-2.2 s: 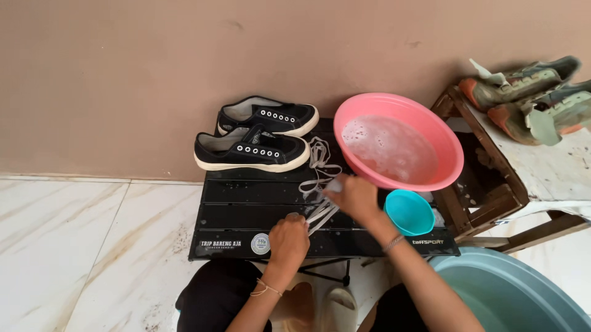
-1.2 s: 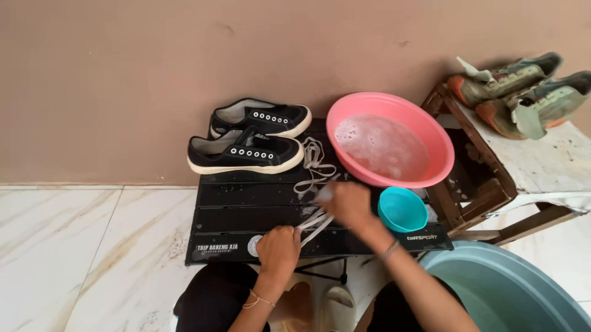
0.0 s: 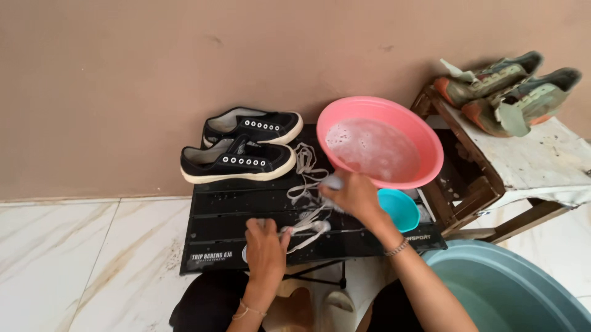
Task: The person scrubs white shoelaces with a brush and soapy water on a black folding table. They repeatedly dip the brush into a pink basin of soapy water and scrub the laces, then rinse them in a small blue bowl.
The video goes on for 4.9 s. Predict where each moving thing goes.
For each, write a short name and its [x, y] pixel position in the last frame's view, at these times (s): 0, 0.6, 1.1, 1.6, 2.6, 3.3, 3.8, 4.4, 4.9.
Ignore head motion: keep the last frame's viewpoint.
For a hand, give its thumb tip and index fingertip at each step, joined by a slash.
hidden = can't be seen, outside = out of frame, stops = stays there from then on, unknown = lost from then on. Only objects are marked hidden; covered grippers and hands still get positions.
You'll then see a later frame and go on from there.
white scrub brush: [331, 186] [361, 161] [298, 216] [320, 194] [311, 206] [314, 198] [300, 210] [315, 195] [295, 220]
white shoelace: [307, 228] [316, 230] [299, 245] [307, 227] [301, 232] [301, 230] [295, 233] [303, 225] [293, 241]
left hand: [289, 229]/[272, 225] [304, 222]/[308, 225] [289, 225]/[296, 234] [292, 233]/[299, 241] [288, 235]/[288, 246] [285, 233]/[287, 249] [285, 228]/[285, 239] [284, 241]/[292, 248] [281, 238]/[287, 243]
right hand: [322, 187]/[334, 184] [350, 165]/[361, 158] [288, 227]/[299, 214] [311, 199]/[323, 190] [299, 209]/[311, 199] [305, 202]/[319, 197] [293, 219]/[302, 211] [307, 200]/[325, 197] [289, 229]/[297, 220]

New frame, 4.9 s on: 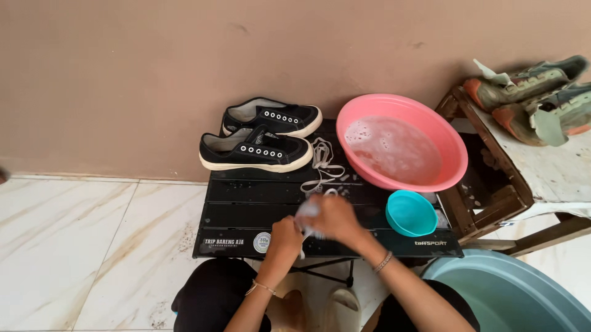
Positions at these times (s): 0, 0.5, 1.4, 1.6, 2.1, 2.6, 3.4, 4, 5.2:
white scrub brush: [307, 212] [330, 190] [336, 185] [316, 206] [319, 195] [306, 211] [320, 190] [308, 202] [314, 191]
white shoelace: [304, 232] [312, 218] [315, 209] [299, 217] [302, 214] [292, 215] [302, 210] [302, 225] [307, 222]
left hand: [292, 229]/[298, 234] [292, 224]/[298, 228] [308, 205]/[307, 199] [300, 220]/[299, 215] [290, 222]/[291, 225] [286, 224]/[285, 228] [289, 228]/[289, 236] [298, 238]/[294, 242] [298, 233]/[293, 231]
right hand: [301, 220]/[309, 212] [321, 197]/[336, 190] [325, 184]/[342, 173] [306, 204]/[321, 198] [312, 201]/[324, 189] [297, 218]/[308, 207] [312, 199]/[323, 185] [296, 205]/[311, 194] [305, 198]/[319, 189]

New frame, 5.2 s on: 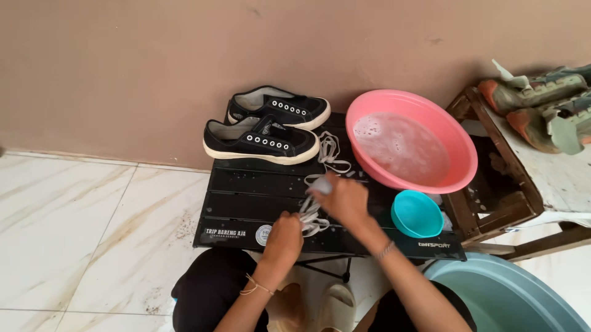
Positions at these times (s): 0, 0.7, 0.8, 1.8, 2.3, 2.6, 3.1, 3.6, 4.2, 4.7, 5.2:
white scrub brush: [321, 186] [326, 187] [305, 208] [340, 191] [331, 202] [323, 209] [343, 191] [319, 212] [356, 181] [322, 194] [354, 183]
white shoelace: [311, 218] [307, 218] [305, 229] [312, 206] [310, 213] [308, 222] [316, 213] [305, 224] [313, 218] [297, 226] [317, 216]
left hand: [301, 228]/[296, 226] [284, 235]/[290, 229] [287, 233]/[292, 229] [315, 224]/[311, 216] [301, 230]/[302, 221] [296, 230]/[299, 223] [291, 234]/[291, 225] [288, 229]/[293, 225] [317, 218]/[315, 213] [301, 218]/[302, 223] [324, 216]/[324, 202]
right hand: [311, 193]/[326, 185] [314, 192]/[326, 184] [294, 215]/[311, 210] [330, 190]/[345, 187] [321, 206]/[336, 199] [308, 213]/[323, 206] [333, 194]/[347, 182] [306, 218]/[315, 211] [348, 171]/[358, 171] [309, 202]/[327, 195] [345, 176]/[358, 176]

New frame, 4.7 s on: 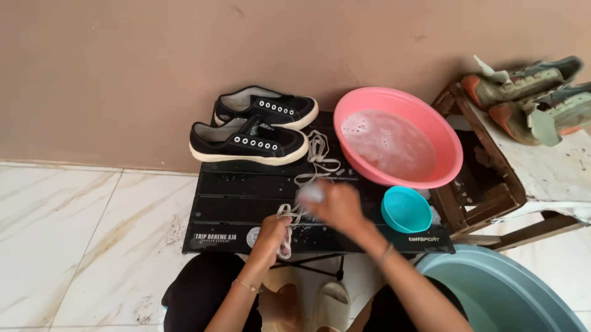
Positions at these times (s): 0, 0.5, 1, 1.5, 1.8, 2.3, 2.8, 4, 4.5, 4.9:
white scrub brush: [311, 194] [342, 182] [345, 179] [309, 208] [337, 188] [390, 147] [320, 183] [326, 189] [309, 198] [305, 208]
white shoelace: [287, 226] [307, 216] [318, 214] [291, 213] [303, 209] [312, 205] [301, 209] [299, 204] [300, 219] [295, 220]
left hand: [291, 218]/[292, 223] [314, 215]/[313, 201] [314, 210]/[305, 201] [290, 212]/[286, 205] [288, 212]/[283, 206] [299, 215]/[290, 203] [291, 209]/[290, 210] [289, 209]/[291, 196] [300, 221]/[300, 214] [292, 220]/[290, 212]
right hand: [299, 201]/[316, 194] [333, 175]/[346, 174] [336, 172]/[349, 167] [298, 206]/[315, 201] [328, 181]/[344, 177] [375, 149]/[393, 143] [312, 189]/[326, 181] [316, 183]/[330, 180] [293, 195]/[307, 191] [292, 207]/[306, 200]

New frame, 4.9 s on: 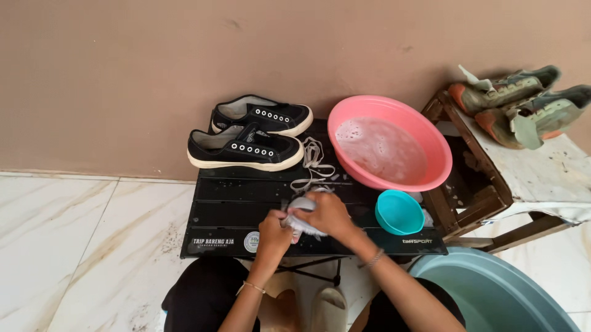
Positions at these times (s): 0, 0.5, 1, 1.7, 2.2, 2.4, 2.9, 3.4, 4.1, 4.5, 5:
white scrub brush: [302, 213] [313, 189] [301, 207] [334, 198] [330, 190] [313, 199] [328, 187] [323, 213] [320, 185] [314, 200] [344, 180]
white shoelace: [292, 225] [299, 215] [294, 227] [307, 204] [306, 208] [296, 215] [300, 209] [289, 198] [295, 212] [293, 222] [288, 201]
left hand: [289, 226]/[287, 217] [291, 224]/[292, 220] [291, 225]/[289, 224] [297, 227]/[309, 195] [302, 220]/[294, 219] [301, 223]/[293, 226] [291, 224]/[281, 222] [305, 210]/[298, 200] [288, 227]/[289, 217] [286, 230]/[285, 221] [281, 210]/[277, 199]
right hand: [289, 213]/[302, 206] [306, 193]/[322, 187] [286, 219]/[299, 209] [315, 191]/[328, 192] [315, 196]/[330, 194] [294, 208]/[310, 204] [310, 194]/[327, 190] [306, 204]/[319, 206] [299, 195]/[317, 191] [295, 206]/[311, 203] [337, 183]/[354, 182]

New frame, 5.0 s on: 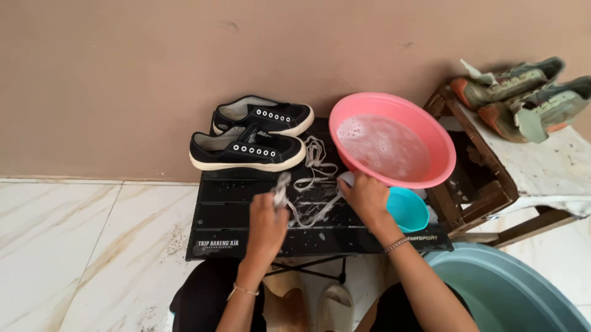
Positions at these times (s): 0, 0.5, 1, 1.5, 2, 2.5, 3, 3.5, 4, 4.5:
white scrub brush: [346, 181] [315, 197] [321, 188] [348, 183] stops
white shoelace: [291, 201] [293, 203] [277, 199] [274, 198] [288, 211] [298, 212] [289, 191] [332, 165] [321, 193] [319, 216]
white shoelace: [316, 160] [316, 160] [316, 160] [312, 150] [294, 180] [295, 200] [284, 180] [330, 152] [320, 187] hidden
small blue bowl: [406, 209] [406, 209] [406, 209] [406, 209] [406, 209] [408, 205] [346, 198] [320, 209] stops
left hand: [285, 211]/[280, 199] [309, 219]/[310, 213] [272, 201]/[282, 198] [259, 188]/[267, 192] [276, 181]/[274, 188] [293, 196]/[294, 190] [283, 168]/[284, 160] [324, 127]/[324, 118] [331, 192]/[327, 183] [341, 210]/[325, 189]
right hand: [340, 181]/[357, 180] [312, 195]/[328, 193] [310, 192]/[327, 189] [305, 172]/[317, 149] [304, 186]/[303, 184] [374, 212]/[387, 205] [335, 219]/[337, 212] [320, 222]/[314, 191] [332, 198]/[326, 181] [334, 191]/[327, 182]

